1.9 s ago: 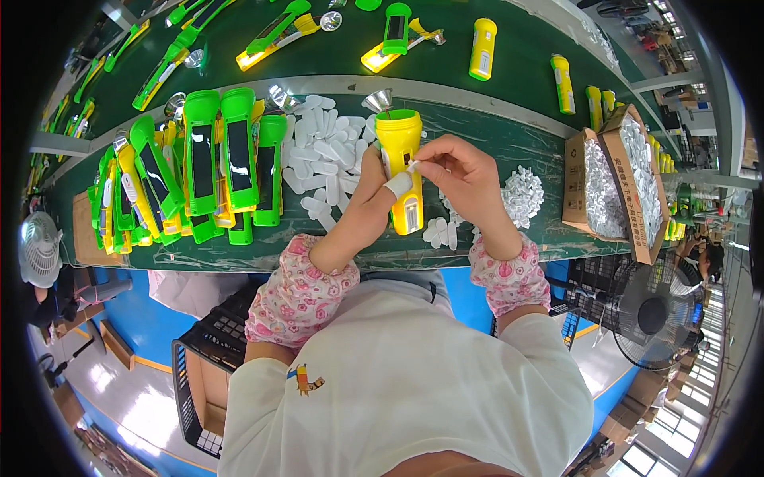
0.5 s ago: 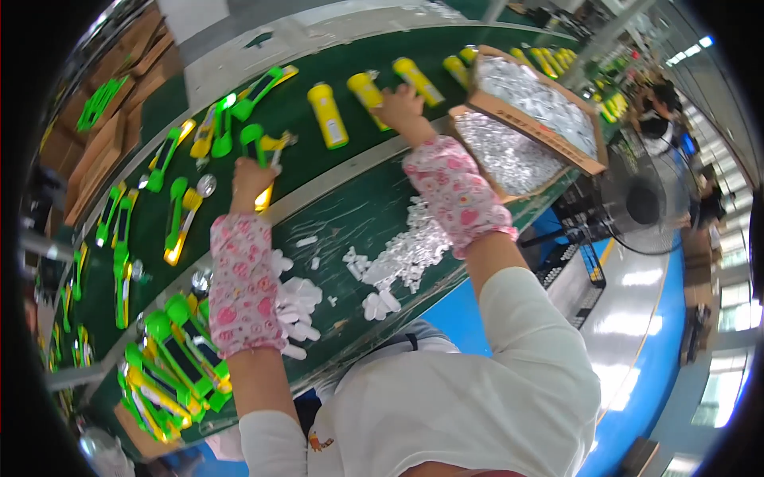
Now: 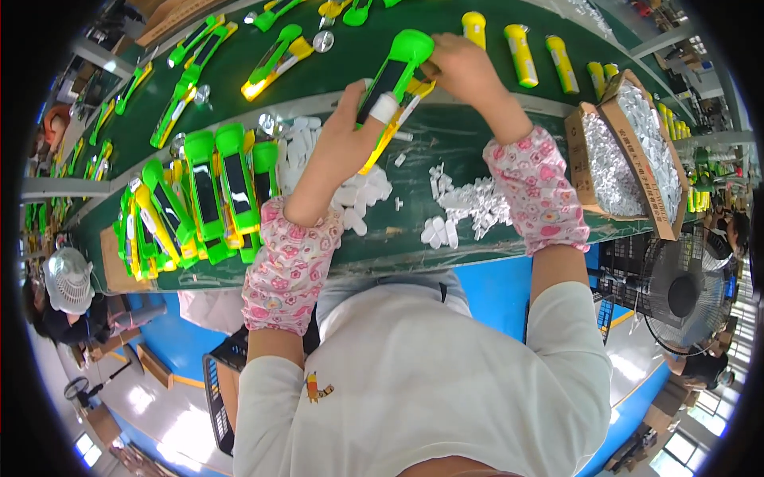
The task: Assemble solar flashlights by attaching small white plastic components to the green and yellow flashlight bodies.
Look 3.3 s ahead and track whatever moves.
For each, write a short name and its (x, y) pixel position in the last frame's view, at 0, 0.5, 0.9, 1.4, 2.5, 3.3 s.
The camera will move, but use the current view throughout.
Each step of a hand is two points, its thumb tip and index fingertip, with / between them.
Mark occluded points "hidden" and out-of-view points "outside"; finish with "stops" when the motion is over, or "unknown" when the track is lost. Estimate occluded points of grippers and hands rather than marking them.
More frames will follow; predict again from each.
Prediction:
green and yellow flashlight: (393, 89) (328, 140) (325, 138) (313, 137) (344, 126) (340, 150)
white oval plastic cover: hidden hidden (394, 114) (324, 138) hidden hidden
left hand: (387, 107)/(365, 85) (321, 148)/(337, 142) (305, 135)/(330, 120) (302, 148)/(312, 119) (312, 130)/(323, 111) (315, 131)/(326, 118)
right hand: (428, 63)/(430, 55) (384, 140)/(390, 130) (396, 125)/(395, 117) (340, 142)/(321, 124) (390, 133)/(390, 115) (369, 190)/(352, 145)

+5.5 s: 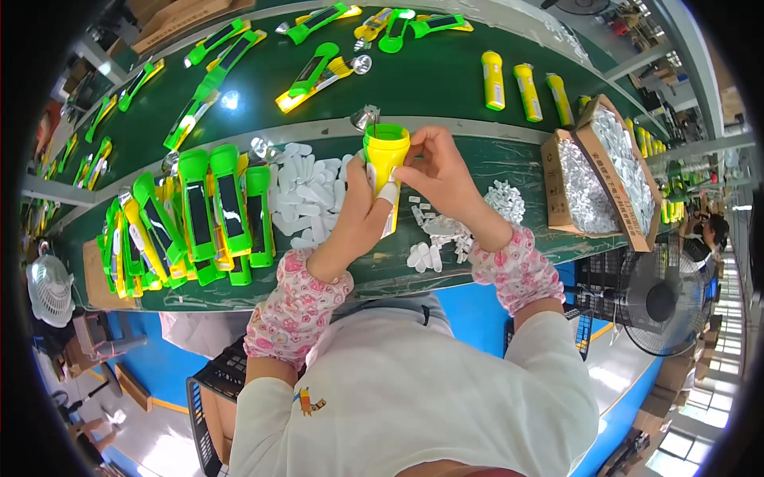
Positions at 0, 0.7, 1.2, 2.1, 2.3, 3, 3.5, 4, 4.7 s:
green and yellow flashlight: (386, 176) (404, 179) (397, 185) (440, 75) (442, 74) (430, 82) stops
green and yellow flashlight: (439, 24) (439, 24) (439, 24) (456, 32) (461, 26) (321, 119) (293, 190) (294, 193) (317, 173)
white oval plastic cover: hidden hidden hidden hidden hidden hidden (379, 193) (310, 200) hidden
small white switch button: (395, 172) (411, 167) (405, 174) hidden hidden hidden hidden hidden hidden
left hand: (390, 187)/(377, 152) (405, 182)/(395, 151) (405, 186)/(386, 152) (446, 68)/(444, 71) (444, 72)/(435, 67) (317, 109)/(335, 90) (255, 179)/(299, 152) (306, 203)/(308, 162) (304, 161)/(320, 144)
right hand: (399, 175)/(412, 142) (417, 170)/(416, 157) (417, 173)/(417, 167) (478, 36)/(470, 24) (485, 44)/(481, 28) (398, 175)/(400, 141) (390, 193)/(391, 185) (333, 218)/(309, 188) (368, 193)/(355, 160)

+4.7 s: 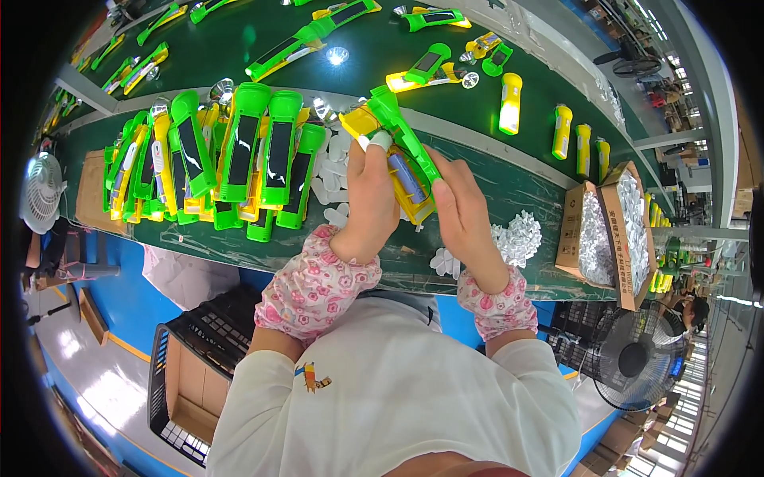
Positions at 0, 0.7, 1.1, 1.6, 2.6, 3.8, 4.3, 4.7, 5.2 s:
green and yellow flashlight: (399, 153) (402, 175) (395, 165) (428, 188) (477, 158) (539, 119) stops
green and yellow flashlight: (489, 54) (489, 54) (489, 54) (489, 54) (489, 54) (496, 60) (457, 110) (390, 140) (375, 181)
green and yellow flashlight: (424, 69) (424, 69) (424, 69) (424, 69) (424, 69) (489, 118) (475, 148) stops
small white switch button: hidden hidden (448, 204) (438, 174) hidden hidden hidden hidden hidden
left hand: (375, 136)/(391, 126) (369, 146)/(392, 151) (369, 133)/(387, 136) (422, 178)/(425, 158) (477, 139)/(475, 131) (468, 177)/(475, 139) (449, 115)/(465, 122) (367, 112)/(402, 125) (364, 159)/(389, 159)
right hand: (434, 187)/(428, 153) (417, 225)/(400, 195) (450, 210)/(451, 198) (443, 178)/(443, 169) (470, 183)/(498, 138) (509, 71)/(503, 54) (494, 111)/(481, 104) (430, 205)/(434, 193) (443, 188)/(444, 173)

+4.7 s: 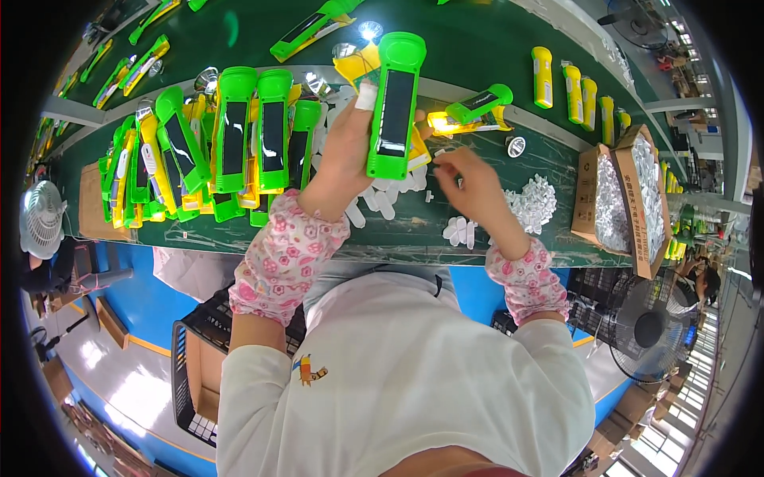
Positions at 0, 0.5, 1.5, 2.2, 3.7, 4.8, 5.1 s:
green and yellow flashlight: (389, 107) (376, 152) (433, 173) (412, 141) (389, 145) (425, 171) (432, 163)
white oval plastic cover: hidden (449, 150) (442, 177) (398, 128) hidden hidden hidden
left hand: (361, 80)/(401, 90) (363, 130)/(390, 127) (417, 160)/(435, 131) (389, 125)/(399, 110) (368, 120)/(379, 109) (416, 150)/(421, 137) (431, 165)/(422, 133)
right hand: (439, 171)/(442, 159) (452, 154)/(451, 137) (450, 171)/(456, 137) (436, 173)/(445, 124) (402, 202)/(398, 159) (444, 162)/(444, 150) (443, 159)/(448, 147)

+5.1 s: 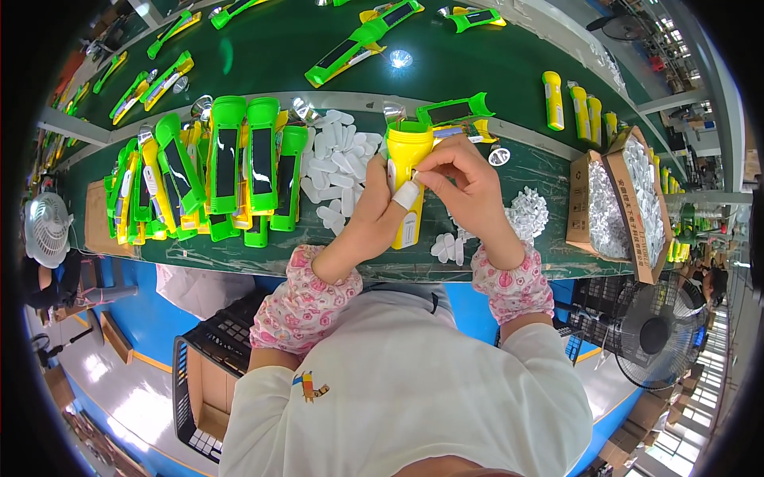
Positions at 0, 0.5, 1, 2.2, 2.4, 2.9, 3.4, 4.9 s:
green and yellow flashlight: (407, 182) (461, 62) (440, 60) (488, 64) stops
green and yellow flashlight: (475, 18) (475, 18) (486, 21) (365, 160) (374, 171) (413, 175) (406, 162) (393, 167)
white oval plastic cover: hidden hidden hidden (416, 179) (428, 169) (423, 175) (413, 169) hidden
left hand: (411, 184)/(402, 154) (451, 39)/(442, 39) (472, 53)/(453, 44) (356, 149)/(376, 139) (368, 157)/(386, 147) (390, 159)/(424, 140) (396, 160)/(419, 137) (363, 145)/(383, 140)
right hand: (422, 178)/(425, 166) (502, 34)/(494, 5) (505, 44)/(507, 29) (427, 181)/(438, 172) (435, 174)/(434, 161) (432, 173)/(425, 153) (434, 184)/(451, 134) (411, 215)/(419, 166)

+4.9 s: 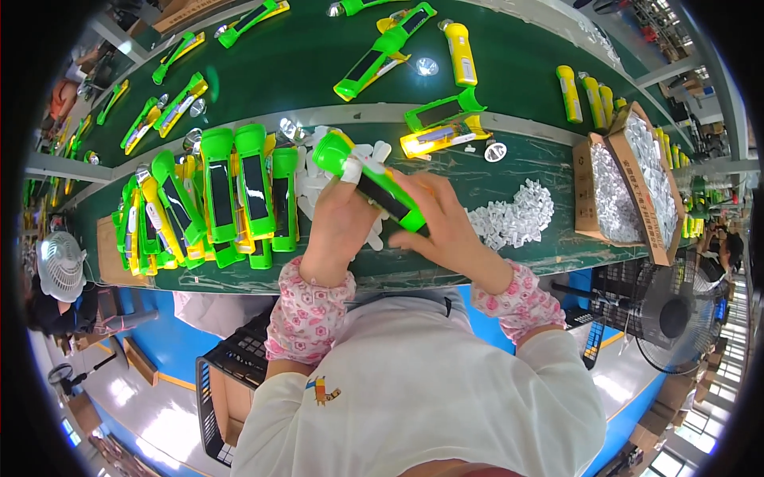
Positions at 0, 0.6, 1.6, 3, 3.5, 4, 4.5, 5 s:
green and yellow flashlight: (370, 182) (335, 195) (383, 194) (459, 103) (540, 80) hidden hidden hidden
green and yellow flashlight: (363, 74) (363, 74) (363, 74) (363, 74) (408, 70) (353, 132) (329, 241) (358, 203)
white oval plastic cover: hidden (405, 200) (405, 200) (405, 200) (405, 200) (405, 200) (405, 200) (412, 179)
left hand: (343, 161)/(364, 152) (309, 168)/(352, 154) (393, 204)/(369, 167) (459, 86)/(455, 66) (416, 88)/(394, 63) (380, 146)/(351, 121) (312, 236)/(316, 207) (326, 177)/(379, 174)
right hand: (402, 224)/(401, 175) (461, 168)/(453, 155) (404, 186)/(397, 137) (458, 134)/(473, 91) (453, 86)/(469, 50) (386, 143)/(391, 82) (393, 165)/(381, 133) (419, 186)/(415, 179)

